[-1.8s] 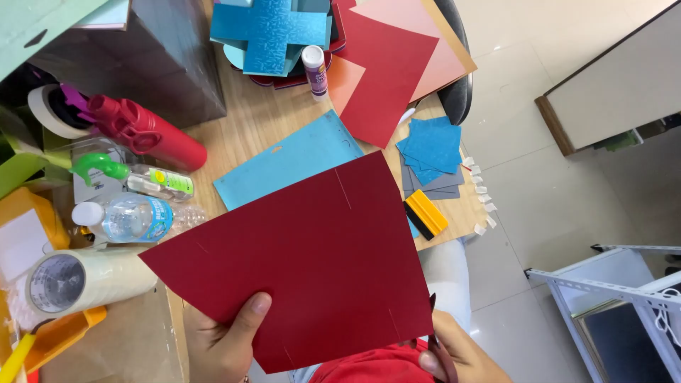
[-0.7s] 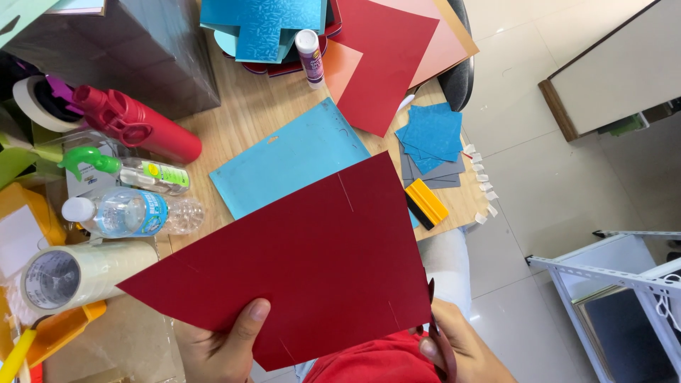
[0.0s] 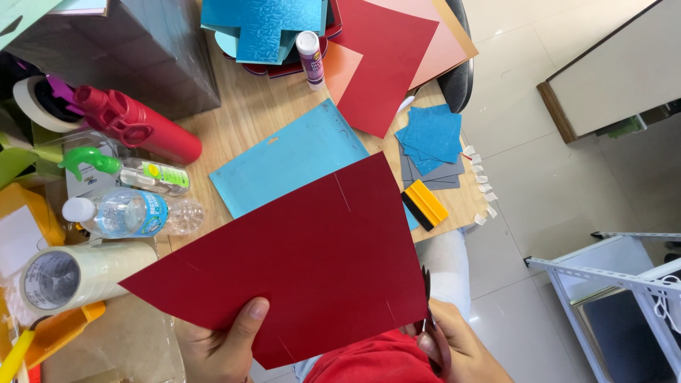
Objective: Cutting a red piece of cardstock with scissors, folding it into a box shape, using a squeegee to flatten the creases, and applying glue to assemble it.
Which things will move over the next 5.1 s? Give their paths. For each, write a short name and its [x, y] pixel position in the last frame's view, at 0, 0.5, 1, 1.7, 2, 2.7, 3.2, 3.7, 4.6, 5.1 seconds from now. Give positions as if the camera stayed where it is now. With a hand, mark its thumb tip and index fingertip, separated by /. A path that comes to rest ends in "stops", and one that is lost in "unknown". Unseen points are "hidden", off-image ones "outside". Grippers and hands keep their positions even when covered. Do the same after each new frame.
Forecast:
dark red cardstock with slits: [298, 264] [307, 272] [303, 259] [336, 258] [347, 242] [328, 237] [319, 223] [340, 215] [330, 216] [332, 214]
red-handled scissors: [431, 319] [428, 240] [446, 204] [435, 181] stops
left hand: [262, 297]/[230, 257] [266, 299]/[254, 264] [269, 290]/[265, 262] [297, 275]/[302, 245] [286, 270]/[263, 225] [286, 275]/[229, 221] [311, 262]/[289, 237] [348, 224]/[351, 200] [349, 221]/[350, 198] [358, 222]/[348, 196]
right hand: [417, 328]/[418, 336] [428, 257]/[429, 265] [444, 215]/[439, 227] [409, 240]/[389, 230] [410, 241]/[403, 236] [386, 276]/[370, 278] [368, 234]/[363, 227] [367, 218]/[371, 210] [350, 231]/[353, 207] [363, 261]/[361, 239]

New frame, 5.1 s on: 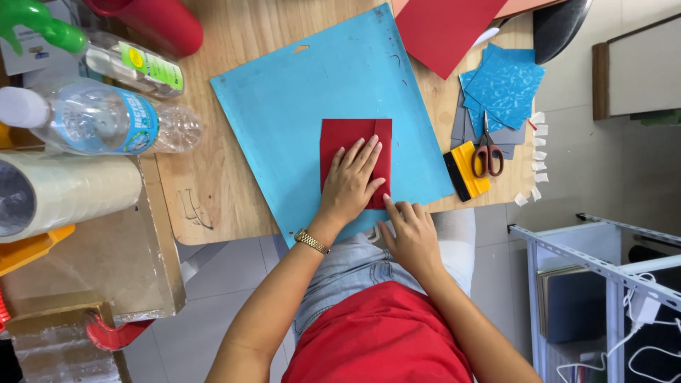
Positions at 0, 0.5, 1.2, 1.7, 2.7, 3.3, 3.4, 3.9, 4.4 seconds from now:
yellow squeegee with black edge: [466, 171] [466, 171] [462, 161] [414, 164] [395, 123] [392, 134] [390, 153] [384, 180] [405, 108]
right hand: [380, 222]/[384, 198] [385, 228]/[387, 206] [453, 176]/[469, 157] [415, 174]/[419, 166] [392, 142]/[400, 109] [390, 154]/[398, 122] [391, 171]/[396, 141] [390, 200]/[396, 171] [404, 122]/[424, 92]

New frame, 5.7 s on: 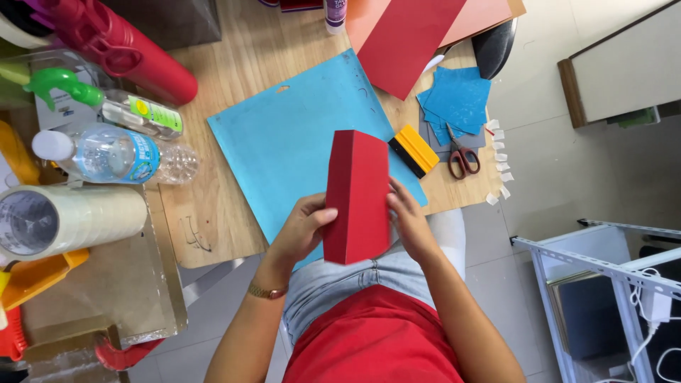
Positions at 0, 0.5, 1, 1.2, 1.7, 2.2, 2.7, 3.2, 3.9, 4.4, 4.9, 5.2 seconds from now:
dark red cardstock with slits: [359, 197] [402, 218] [413, 213] [410, 211] [418, 218] [431, 233] [414, 255] [371, 234] [355, 213] [349, 186] stops
left hand: [344, 207]/[355, 201] [358, 259]/[353, 221] [349, 235]/[344, 204] [362, 231]/[351, 194] [412, 268]/[404, 215] [408, 268]/[415, 228] [383, 250]/[401, 230] [348, 204]/[344, 199] [359, 180]/[360, 164] [374, 197]/[371, 168] [374, 193]/[366, 162] [373, 196]/[376, 175]
right hand: [386, 195]/[382, 177] [452, 227]/[453, 217] [462, 242]/[463, 228] [443, 240]/[441, 224] [423, 257]/[417, 244] [416, 257]/[413, 242] [410, 233]/[446, 188] [413, 212]/[414, 207] [362, 202]/[365, 199] [380, 186]/[381, 176] [381, 191]/[379, 177] [394, 189]/[392, 175]

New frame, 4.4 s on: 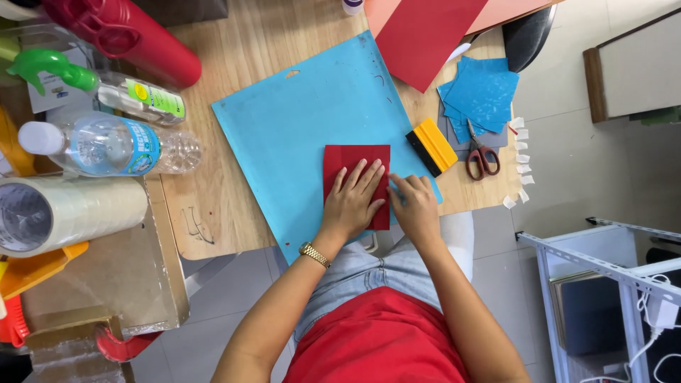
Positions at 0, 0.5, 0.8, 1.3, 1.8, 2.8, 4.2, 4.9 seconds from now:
dark red cardstock with slits: [358, 186] [357, 185] [357, 185] [303, 188] [200, 211] [327, 172] stops
light blue cutting mat: [325, 145] [325, 145] [325, 145] [323, 151] [296, 92] outside hidden hidden
left hand: [384, 199]/[382, 168] [383, 195]/[377, 161] [382, 198]/[387, 176] [308, 199]/[297, 184] [219, 239]/[196, 236] [358, 190]/[364, 171] [358, 182]/[361, 150] [366, 183]/[359, 148]
right hand: [391, 187]/[392, 176] [391, 193]/[390, 178] [405, 191]/[404, 177] [400, 197]/[422, 177] unknown

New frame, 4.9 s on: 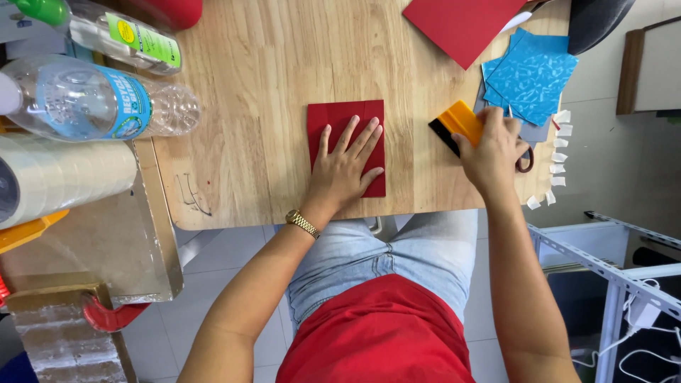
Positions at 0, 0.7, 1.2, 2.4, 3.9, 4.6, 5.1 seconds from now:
dark red cardstock with slits: [346, 149] [347, 148] [347, 149] [343, 152] [367, 181] stops
yellow squeegee with black edge: [456, 128] [396, 116] [400, 167] [452, 105] stops
left hand: [385, 170]/[382, 128] [387, 179]/[375, 123] [368, 160]/[375, 123] [337, 150]/[331, 115] [374, 189]/[392, 152] [384, 183]/[395, 149] [387, 174]/[398, 138]
right hand: [453, 140]/[477, 120] [386, 129]/[397, 102] [384, 176]/[396, 151] [358, 175]/[374, 133] [404, 175]/[414, 159] [404, 187]/[411, 162] [405, 185]/[410, 162]

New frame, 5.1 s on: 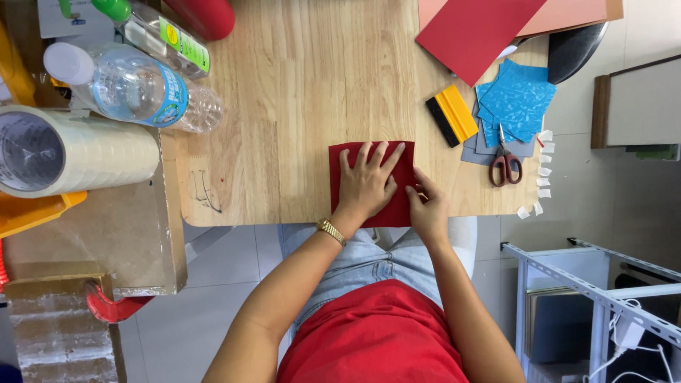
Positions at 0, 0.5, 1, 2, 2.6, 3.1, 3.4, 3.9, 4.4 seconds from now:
dark red cardstock with slits: [371, 184] [378, 213] [388, 219] [383, 210] [372, 184] stops
left hand: [391, 177]/[403, 144] [406, 183]/[405, 183] [405, 187]/[412, 178] [401, 166]/[401, 149] [391, 198]/[394, 162] [398, 194]/[395, 162] [399, 193]/[396, 162] [401, 204]/[397, 164] [399, 199]/[403, 166]
right hand: [408, 188]/[413, 167] [410, 191]/[406, 189] [412, 190]/[410, 187] [399, 196]/[400, 187] [402, 195]/[406, 172] [389, 215]/[402, 181] [385, 219]/[399, 183] [391, 221]/[393, 183] [415, 215]/[408, 197]

